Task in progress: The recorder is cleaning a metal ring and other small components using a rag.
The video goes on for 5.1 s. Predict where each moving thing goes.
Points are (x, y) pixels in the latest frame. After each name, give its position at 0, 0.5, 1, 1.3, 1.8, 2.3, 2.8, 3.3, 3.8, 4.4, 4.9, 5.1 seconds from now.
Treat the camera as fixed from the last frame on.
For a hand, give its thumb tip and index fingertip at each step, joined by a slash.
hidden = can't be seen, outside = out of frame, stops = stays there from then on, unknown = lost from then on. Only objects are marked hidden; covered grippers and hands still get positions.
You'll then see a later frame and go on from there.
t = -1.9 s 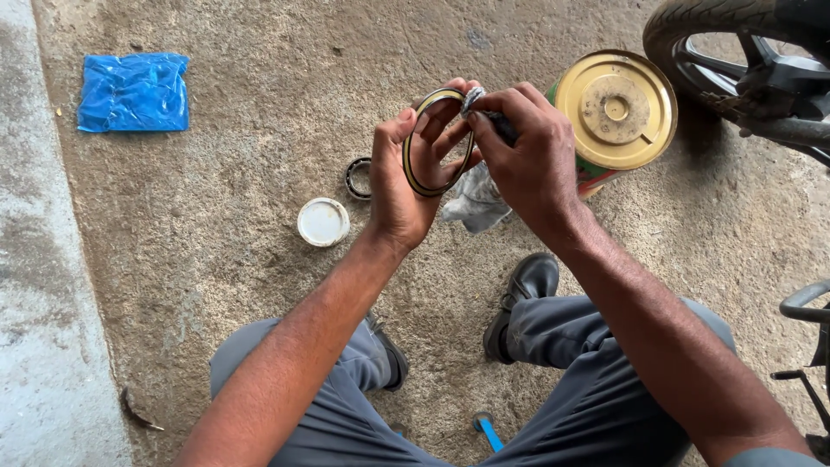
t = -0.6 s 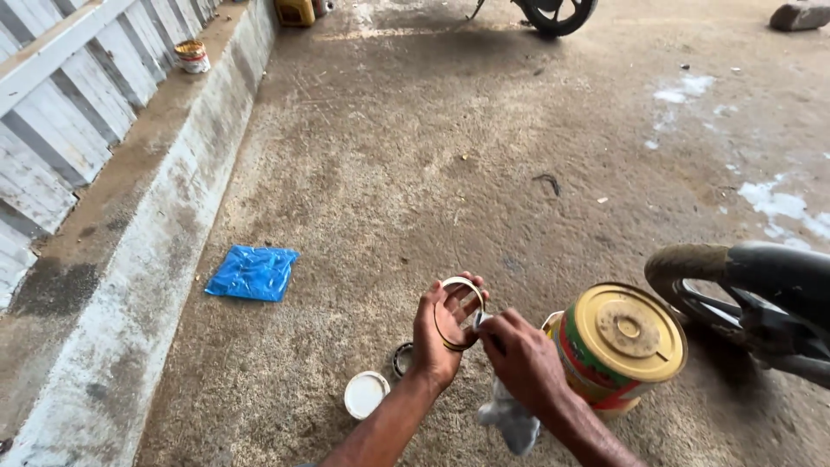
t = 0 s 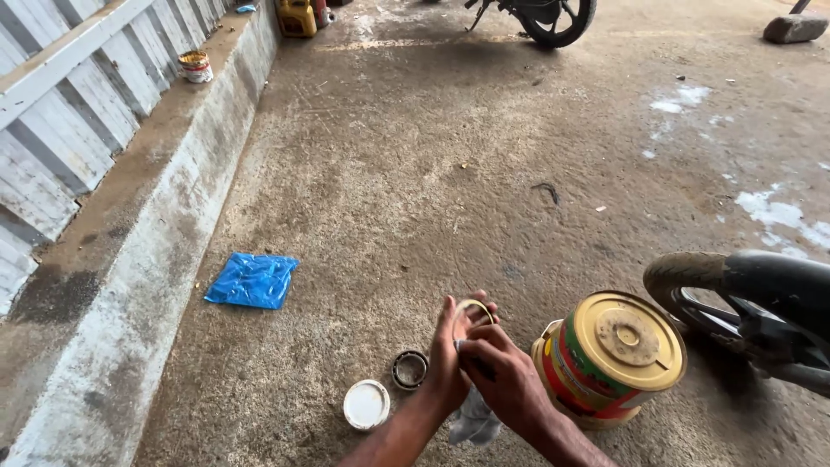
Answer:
black and gold metal ring: (472, 327) (484, 329) (480, 324) (482, 331) (478, 334) (454, 312) (453, 311) (470, 321) (462, 316) (452, 313) (448, 316) (454, 319)
dirty grey rag: (475, 419) (490, 417) (482, 402) (490, 394) (489, 383) (495, 399) (459, 408) (495, 395) (465, 399) (493, 414) (477, 401) (495, 400)
left hand: (446, 300)/(482, 298) (467, 314)/(493, 309) (466, 312)/(488, 304) (460, 298)/(495, 301) (462, 299)/(498, 306) (436, 289)/(460, 273) (433, 285)/(460, 276) (440, 290)/(478, 288) (427, 281)/(468, 277) (419, 283)/(453, 276) (423, 291)/(449, 278) (428, 293)/(454, 279)
right hand: (461, 366)/(459, 352) (479, 338)/(475, 334) (483, 333)/(479, 328) (473, 338)/(473, 325) (474, 325)/(473, 312) (474, 337)/(478, 331) (462, 358)/(456, 347) (468, 348)/(458, 343) (475, 334)/(471, 322) (460, 359)/(459, 346) (466, 355)/(466, 346) (472, 348)/(476, 341)

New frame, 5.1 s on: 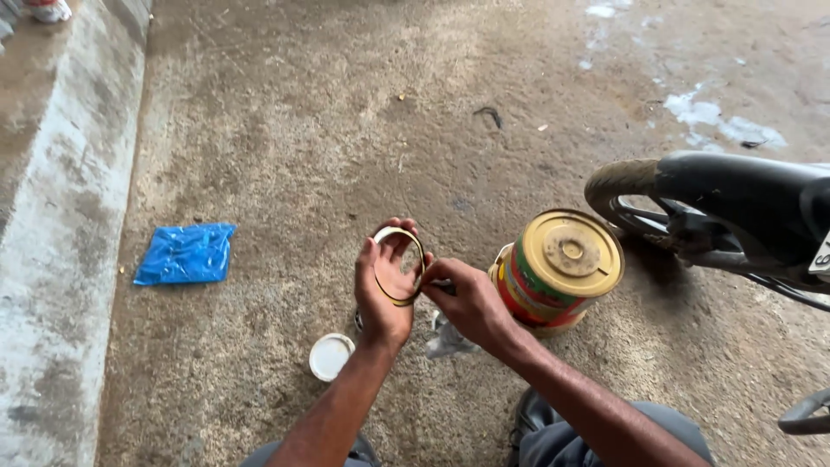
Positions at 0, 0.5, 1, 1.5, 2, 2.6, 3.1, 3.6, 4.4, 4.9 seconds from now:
black and gold metal ring: (398, 266) (397, 263) (405, 265) (411, 272) (438, 295) (432, 282) (433, 261) (429, 280) (438, 292) (437, 298)
dirty grey rag: (450, 337) (438, 352) (442, 324) (431, 339) (446, 296) (438, 323) (489, 313) (458, 313) (481, 322) (458, 319)
left hand: (366, 244)/(393, 223) (366, 245)/(390, 221) (382, 246)/(404, 221) (378, 246)/(410, 226) (406, 258)/(440, 253) (408, 254)/(425, 246) (403, 242)/(416, 222) (424, 260)/(437, 256) (427, 256)/(435, 260) (430, 261)/(435, 268)
right hand: (422, 290)/(425, 283) (426, 284)/(427, 275) (432, 267)/(437, 262) (442, 256)/(449, 252) (438, 260)/(445, 254) (443, 272)/(432, 269) (459, 247)/(453, 245) (456, 250)/(448, 237) (451, 265)/(447, 263) (448, 272)/(447, 271)

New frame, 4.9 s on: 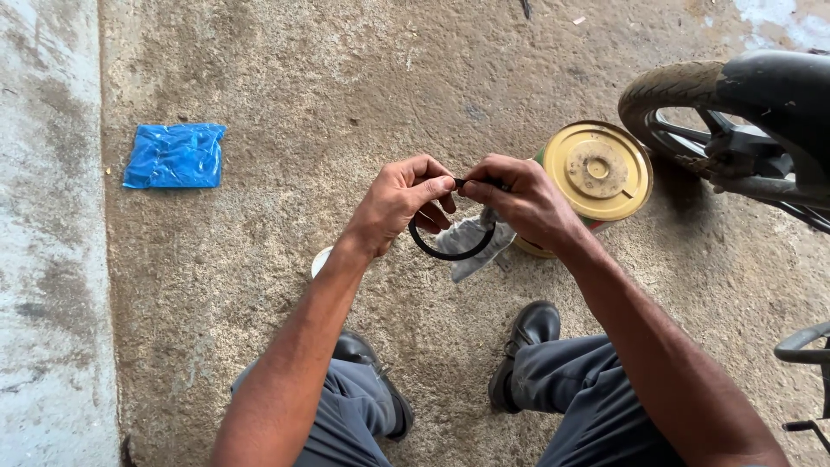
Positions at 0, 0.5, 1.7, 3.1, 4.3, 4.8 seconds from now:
black and gold metal ring: (453, 221) (449, 208) (449, 194) (446, 144) (445, 207) (450, 187)
left hand: (447, 178)/(452, 186) (440, 172)/(449, 177) (444, 175)/(451, 185) (450, 179)/(457, 188) (440, 165)/(450, 169) (415, 159)/(437, 160)
right hand: (467, 191)/(466, 191) (467, 185)/(461, 190) (472, 178)/(464, 188) (476, 179)/(475, 183) (469, 175)/(467, 185) (485, 158)/(478, 166)

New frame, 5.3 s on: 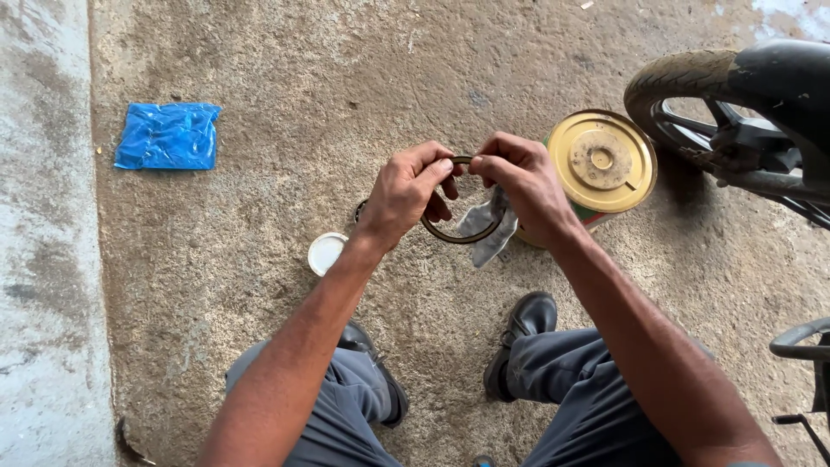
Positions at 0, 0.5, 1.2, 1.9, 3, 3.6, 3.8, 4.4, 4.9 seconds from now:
black and gold metal ring: (462, 200) (469, 172) (472, 186) (469, 166) (428, 136) (438, 140) (445, 146) (461, 199) (442, 178)
dirty grey rag: (490, 227) (482, 227) (494, 230) (502, 221) (460, 212) (442, 217) (462, 234) (491, 181) (462, 229)
left hand: (446, 161)/(460, 171) (431, 159)/(444, 162) (439, 165)/(444, 169) (443, 160)/(457, 170) (419, 132)/(421, 151) (440, 140)/(439, 153) (440, 140)/(443, 153) (448, 162)/(456, 192) (421, 138)/(438, 165)
right hand: (477, 163)/(475, 171) (499, 142)/(492, 146) (493, 154)/(487, 161) (510, 131)/(503, 141) (465, 177)/(464, 174) (464, 167)/(449, 183) (457, 211)/(438, 210) (502, 136)/(492, 137) (475, 146)/(469, 151)

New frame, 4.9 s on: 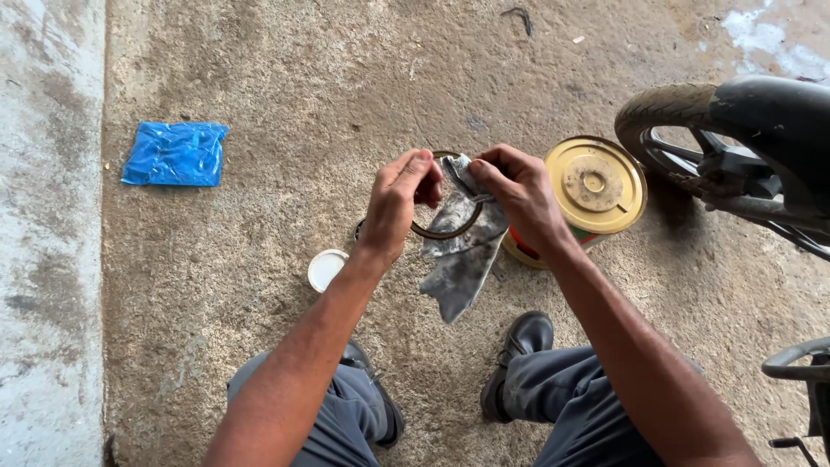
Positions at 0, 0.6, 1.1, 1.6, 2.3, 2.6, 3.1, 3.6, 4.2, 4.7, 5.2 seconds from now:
black and gold metal ring: (444, 195) (415, 177) (439, 180) (437, 176) (446, 198) (435, 164) (441, 191) (391, 137) (407, 147) (433, 149) (444, 148)
dirty grey rag: (463, 244) (443, 236) (459, 252) (464, 207) (462, 246) (464, 181) (446, 255) (448, 213) (458, 207) (458, 216) (462, 216)
left hand: (424, 157)/(441, 183) (374, 158)/(400, 171) (404, 145)/(399, 120) (416, 142)/(430, 152) (439, 156)/(442, 173) (409, 136)/(425, 148) (437, 162)/(443, 178) (344, 133)/(363, 131) (371, 144)/(386, 133) (389, 148)/(409, 137) (406, 146)/(411, 137)
right hand: (476, 165)/(470, 170) (457, 191)/(447, 204) (481, 176)/(484, 186) (484, 169)/(479, 178) (475, 171)/(480, 192) (482, 162)/(477, 182) (473, 167)/(481, 182) (454, 180)/(447, 190) (495, 157)/(498, 152) (475, 154)/(470, 158) (483, 152)/(477, 150)

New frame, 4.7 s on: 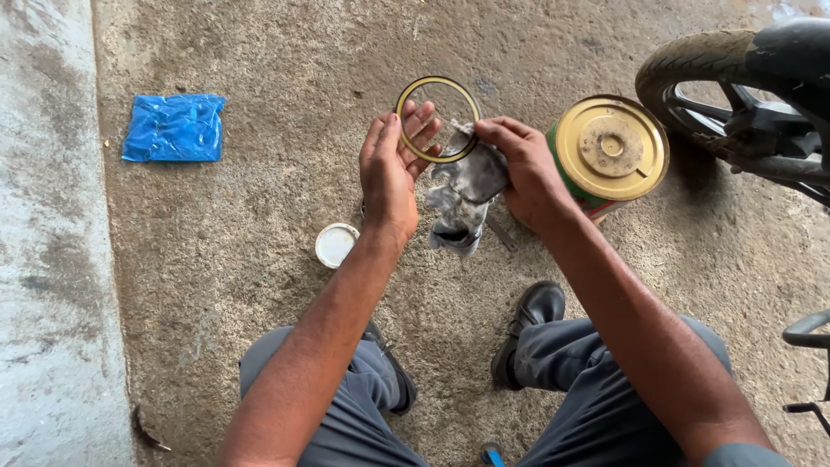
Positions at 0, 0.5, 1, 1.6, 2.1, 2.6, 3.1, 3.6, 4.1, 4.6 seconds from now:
black and gold metal ring: (438, 119) (450, 118) (457, 115) (448, 128) (432, 135) (469, 165) (421, 140) (443, 160) (451, 185) (455, 181)
dirty grey rag: (466, 191) (470, 190) (482, 181) (483, 197) (485, 203) (492, 200) (447, 196) (492, 153) (469, 188) (465, 200)
left hand: (391, 120)/(412, 106) (409, 117)/(415, 107) (412, 116)/(415, 122) (402, 112)/(408, 121) (398, 116)/(413, 118) (485, 172)/(496, 163) (432, 135)/(440, 132) (421, 124)/(441, 130) (444, 143)/(459, 161) (447, 143)/(457, 162)
right hand: (483, 123)/(478, 128) (493, 121)/(485, 120) (508, 114)/(501, 111) (497, 125)/(491, 126) (501, 121)/(497, 122) (513, 109)/(507, 114) (457, 172)/(440, 172) (528, 110)/(511, 106) (485, 147)/(480, 154) (484, 137)/(479, 139)

